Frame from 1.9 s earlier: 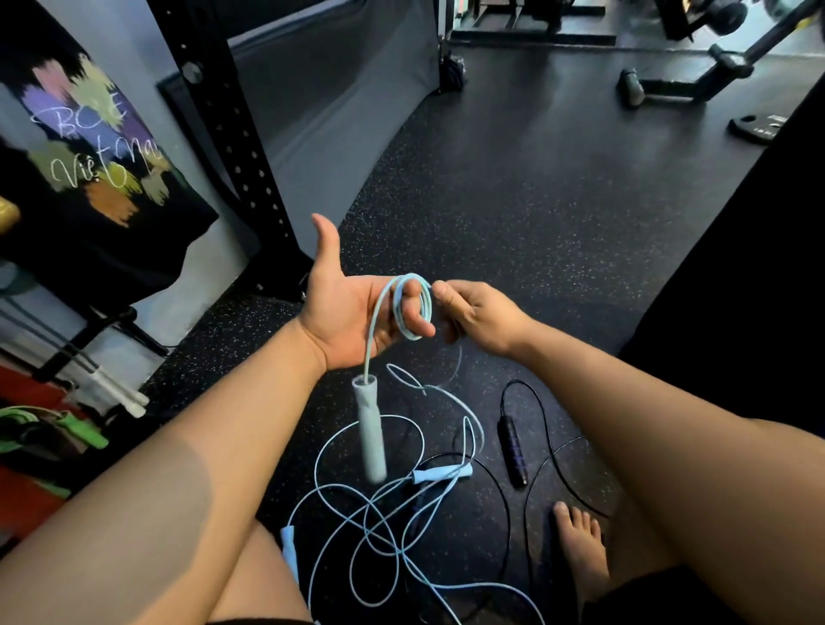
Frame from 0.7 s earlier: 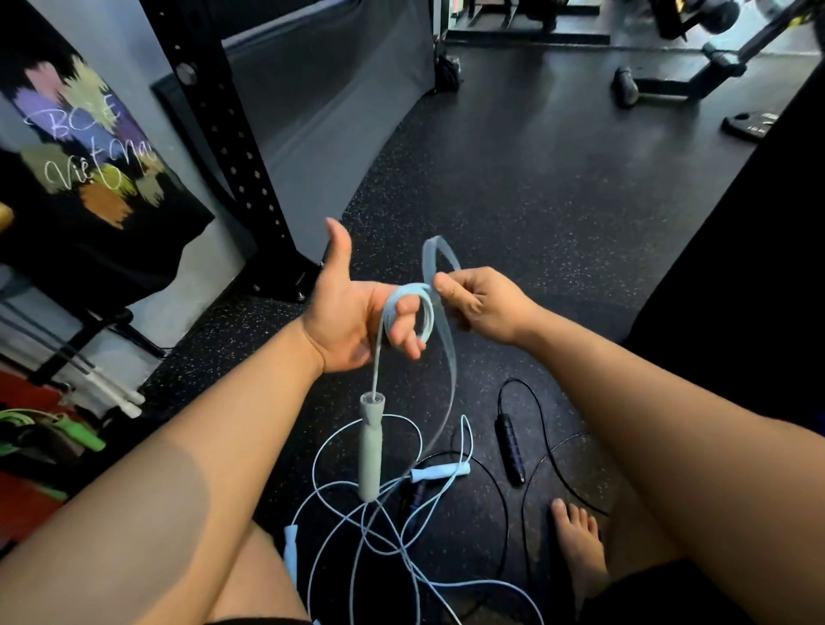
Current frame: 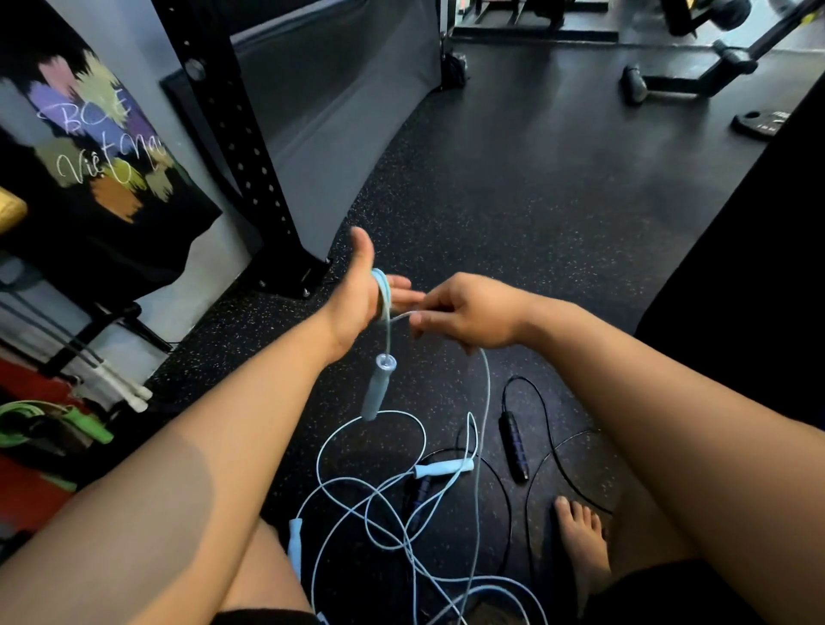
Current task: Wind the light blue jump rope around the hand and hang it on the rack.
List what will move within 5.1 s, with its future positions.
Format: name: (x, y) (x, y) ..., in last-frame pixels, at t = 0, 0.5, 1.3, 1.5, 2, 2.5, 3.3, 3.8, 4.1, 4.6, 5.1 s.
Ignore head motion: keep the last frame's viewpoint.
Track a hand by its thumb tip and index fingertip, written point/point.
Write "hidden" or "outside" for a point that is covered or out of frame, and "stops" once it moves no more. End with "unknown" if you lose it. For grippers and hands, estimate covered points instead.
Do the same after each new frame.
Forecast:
light blue jump rope: (385, 316) (407, 327) (404, 331) (409, 336) (379, 279) (407, 339) (366, 280) (405, 339) (405, 307) (373, 278) (409, 325)
left hand: (355, 234)/(420, 298) (344, 220)/(432, 311) (390, 244)/(439, 340) (381, 229)/(440, 339) (278, 205)/(390, 241) (397, 251)/(438, 355) (285, 207)/(392, 241) (392, 243)/(437, 352) (320, 211)/(404, 298) (284, 208)/(394, 239) (386, 238)/(455, 325)
right hand: (412, 314)/(424, 332) (436, 277)/(459, 316) (417, 299)/(439, 316) (430, 289)/(454, 305) (421, 322)/(426, 360) (410, 298)/(441, 318) (418, 326)/(430, 355) (424, 308)/(453, 315) (437, 271)/(460, 308) (421, 319)/(423, 342) (412, 301)/(446, 316)

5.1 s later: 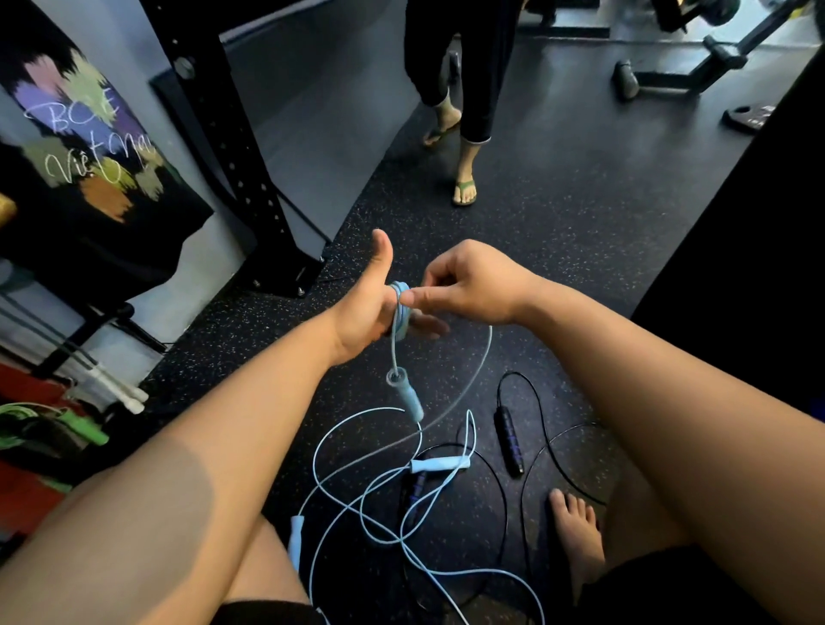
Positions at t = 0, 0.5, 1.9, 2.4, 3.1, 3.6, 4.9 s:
light blue jump rope: (400, 320) (394, 320) (399, 334) (375, 274) (385, 300) (411, 326) (406, 342)
left hand: (376, 234)/(446, 320) (336, 215)/(415, 315) (369, 225)/(421, 338) (261, 197)/(396, 230) (344, 231)/(420, 291) (364, 228)/(443, 331) (395, 242)/(433, 357)
right hand: (402, 296)/(436, 310) (422, 268)/(443, 308) (423, 294)/(449, 308) (419, 322)/(418, 341) (409, 310)/(421, 333) (430, 274)/(463, 300) (420, 323)/(436, 311)

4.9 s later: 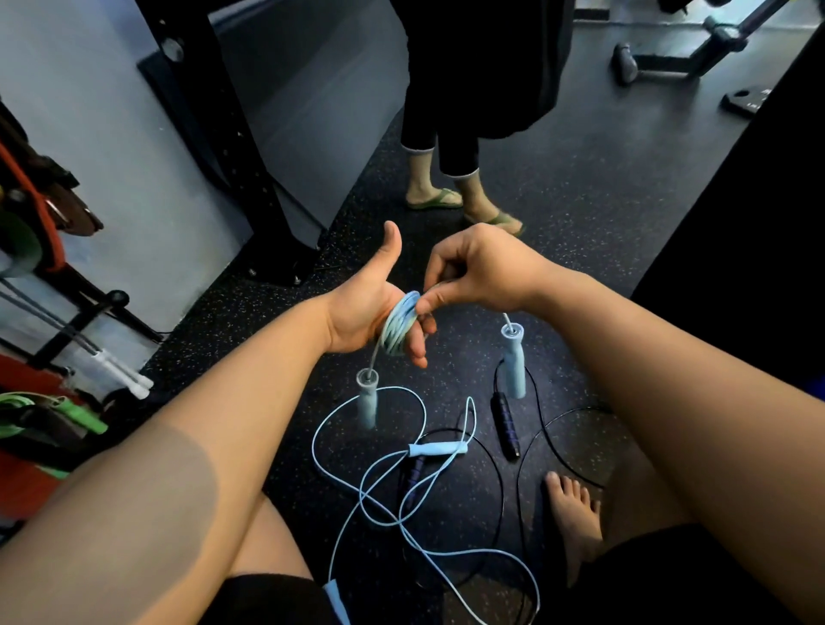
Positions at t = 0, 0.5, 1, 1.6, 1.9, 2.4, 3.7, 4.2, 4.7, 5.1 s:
light blue jump rope: (401, 325) (394, 294) (394, 291) (389, 280) (383, 274) (257, 333) (91, 413) (72, 416) (68, 420) (56, 422)
left hand: (389, 223)/(428, 339) (312, 191)/(393, 289) (321, 188)/(391, 287) (326, 185)/(380, 276) (360, 201)/(386, 266) (198, 346)/(199, 326) outside outside/(3, 428) (3, 425)/(16, 435) outside/(1, 429)
right hand: (415, 305)/(431, 293) (424, 260)/(428, 300) (412, 280)/(399, 285) (391, 278)/(389, 282) (386, 264)/(385, 273) (225, 326)/(207, 321) (39, 402)/(38, 397) (18, 401)/(22, 396) (4, 401)/(15, 400) (30, 394)/(27, 399)

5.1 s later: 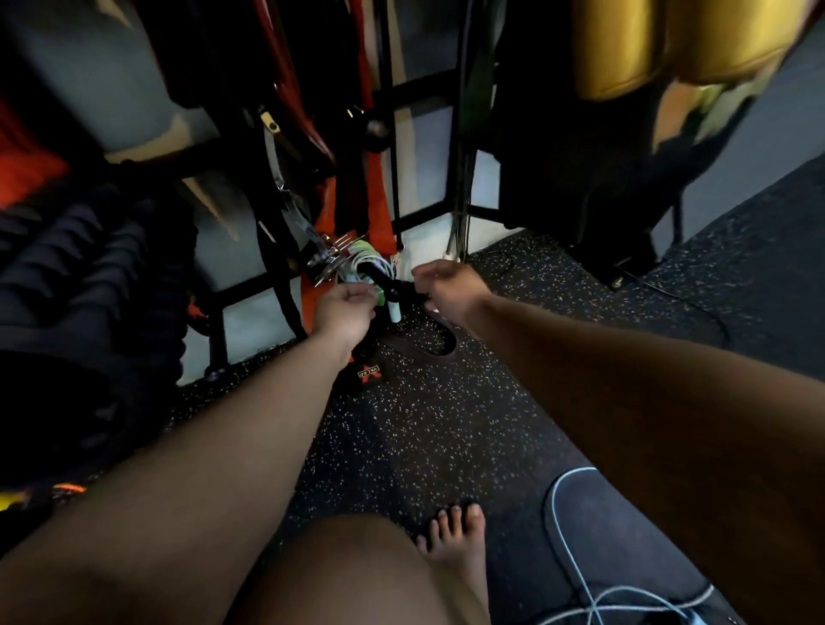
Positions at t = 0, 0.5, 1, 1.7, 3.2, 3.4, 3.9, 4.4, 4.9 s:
light blue jump rope: (586, 586) (586, 586) (586, 586) (583, 624) outside (824, 583) (800, 591) (814, 600) (787, 586)
left hand: (371, 296)/(376, 290) (545, 390)/(541, 390) (703, 618)/(701, 617) outside outside outside outside outside outside
right hand: (418, 279)/(410, 279) (612, 402)/(605, 397) outside outside outside outside outside outside outside

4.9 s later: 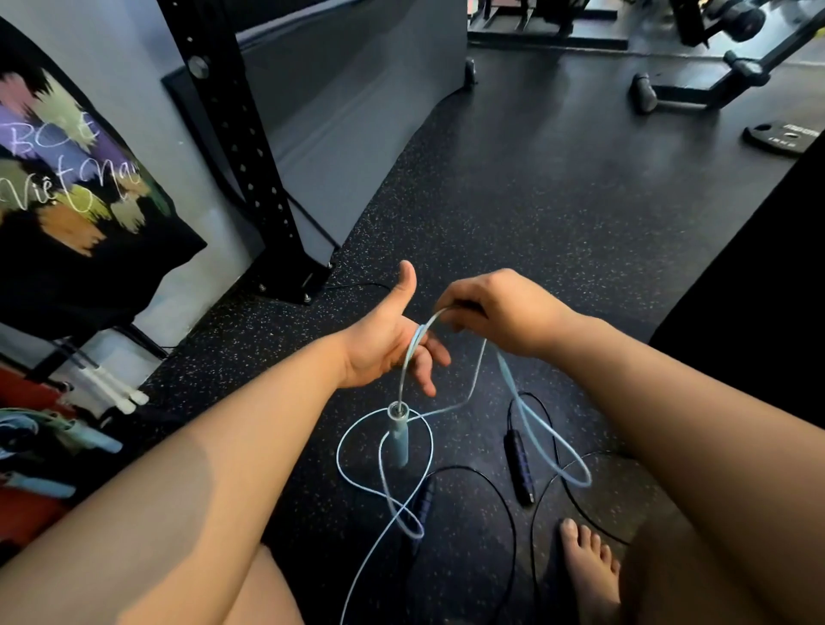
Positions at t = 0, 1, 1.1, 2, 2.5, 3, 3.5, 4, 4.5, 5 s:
light blue jump rope: (406, 432) (395, 406) (398, 414) (398, 415) (397, 419) (422, 421) (418, 416) (370, 398) (395, 444) (385, 429)
left hand: (410, 266)/(441, 377) (324, 219)/(437, 286) (325, 220)/(438, 289) (358, 227)/(456, 308) (362, 228)/(456, 311) (364, 225)/(467, 305) (307, 216)/(418, 263) (286, 217)/(392, 251) (406, 263)/(430, 368) (368, 232)/(457, 335)
right hand: (444, 316)/(439, 315) (448, 318)/(446, 319) (452, 311)/(444, 315) (468, 314)/(445, 302) (473, 295)/(467, 298) (457, 308)/(462, 322) (443, 348)/(436, 355) (426, 344)/(450, 358) (440, 312)/(442, 308) (441, 311)/(439, 327)

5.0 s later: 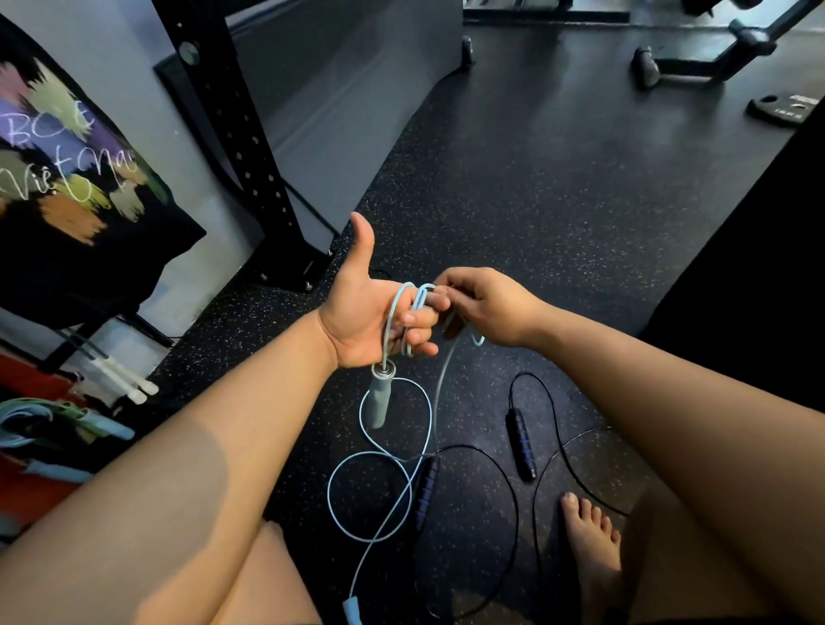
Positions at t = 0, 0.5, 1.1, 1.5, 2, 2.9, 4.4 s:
light blue jump rope: (383, 399) (397, 394) (389, 395) (387, 394) (394, 397) (403, 395) (391, 399)
left hand: (361, 210)/(452, 310) (345, 213)/(441, 303) (353, 211)/(441, 298) (351, 205)/(435, 293) (355, 204)/(435, 300) (307, 200)/(414, 265) (311, 202)/(416, 282)
right hand: (437, 289)/(435, 305) (442, 284)/(438, 289) (452, 321)/(457, 304) (479, 314)/(504, 316) (427, 341)/(435, 291) (438, 284)/(449, 322) (439, 284)/(453, 313)

